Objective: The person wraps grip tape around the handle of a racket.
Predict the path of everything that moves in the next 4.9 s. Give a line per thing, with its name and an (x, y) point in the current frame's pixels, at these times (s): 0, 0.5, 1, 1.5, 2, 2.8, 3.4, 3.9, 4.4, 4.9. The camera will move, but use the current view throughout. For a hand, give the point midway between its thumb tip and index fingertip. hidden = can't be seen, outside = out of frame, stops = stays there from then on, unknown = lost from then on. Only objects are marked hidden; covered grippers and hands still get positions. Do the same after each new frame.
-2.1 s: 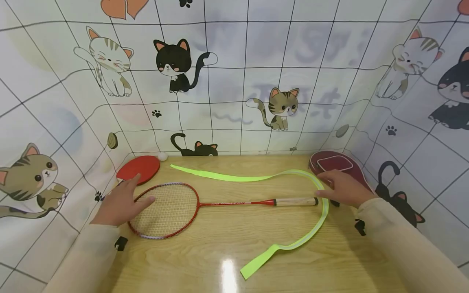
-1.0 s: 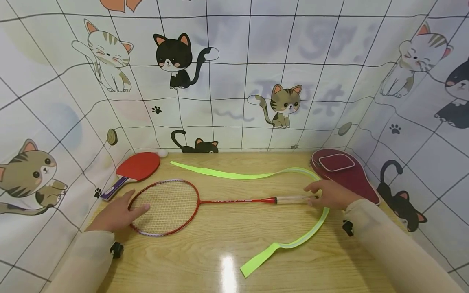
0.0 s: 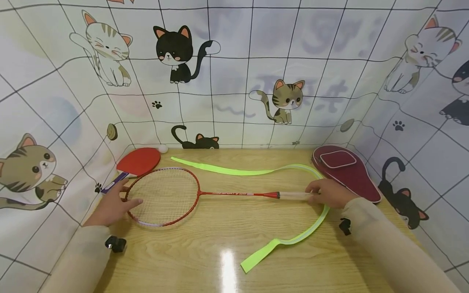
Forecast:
red badminton racket: (213, 194) (211, 184) (207, 178) (205, 174) (200, 161) (191, 158) (188, 151) (180, 149) (175, 150) (172, 152)
left hand: (139, 189) (134, 178) (126, 167) (119, 168) (132, 165) (122, 157) (174, 166) (213, 174) (224, 177) (227, 179)
right hand: (310, 197) (312, 195) (305, 193) (302, 193) (293, 194) (276, 198) (271, 197) (262, 200) (258, 202) (256, 204)

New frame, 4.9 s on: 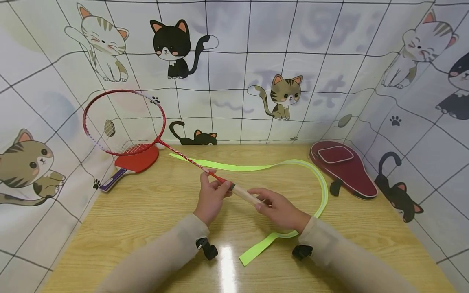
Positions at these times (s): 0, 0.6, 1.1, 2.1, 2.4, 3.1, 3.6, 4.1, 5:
right hand: (255, 199) (252, 238) (254, 254) (262, 188) (253, 179) (237, 190) stops

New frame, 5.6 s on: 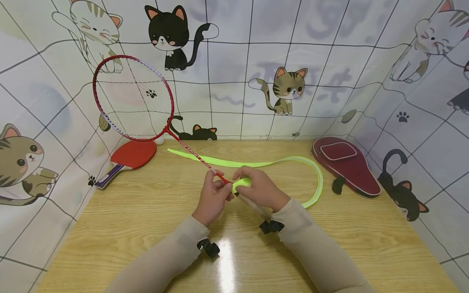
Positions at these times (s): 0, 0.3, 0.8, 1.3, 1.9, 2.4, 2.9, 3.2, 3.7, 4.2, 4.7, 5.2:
red badminton racket: (178, 138) (178, 139) (179, 140) (177, 141) (179, 141) (178, 144) (175, 146) (174, 147) (172, 148) stops

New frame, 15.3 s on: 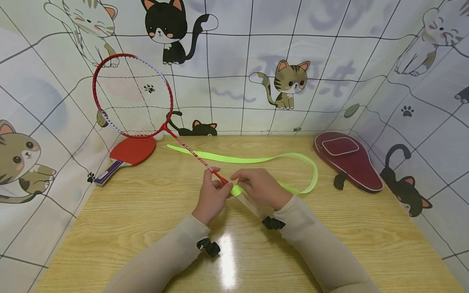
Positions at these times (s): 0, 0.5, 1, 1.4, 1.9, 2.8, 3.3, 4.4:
red badminton racket: (176, 138) (175, 138) (174, 139) (174, 138) (175, 135) (172, 140) (169, 144) (173, 143)

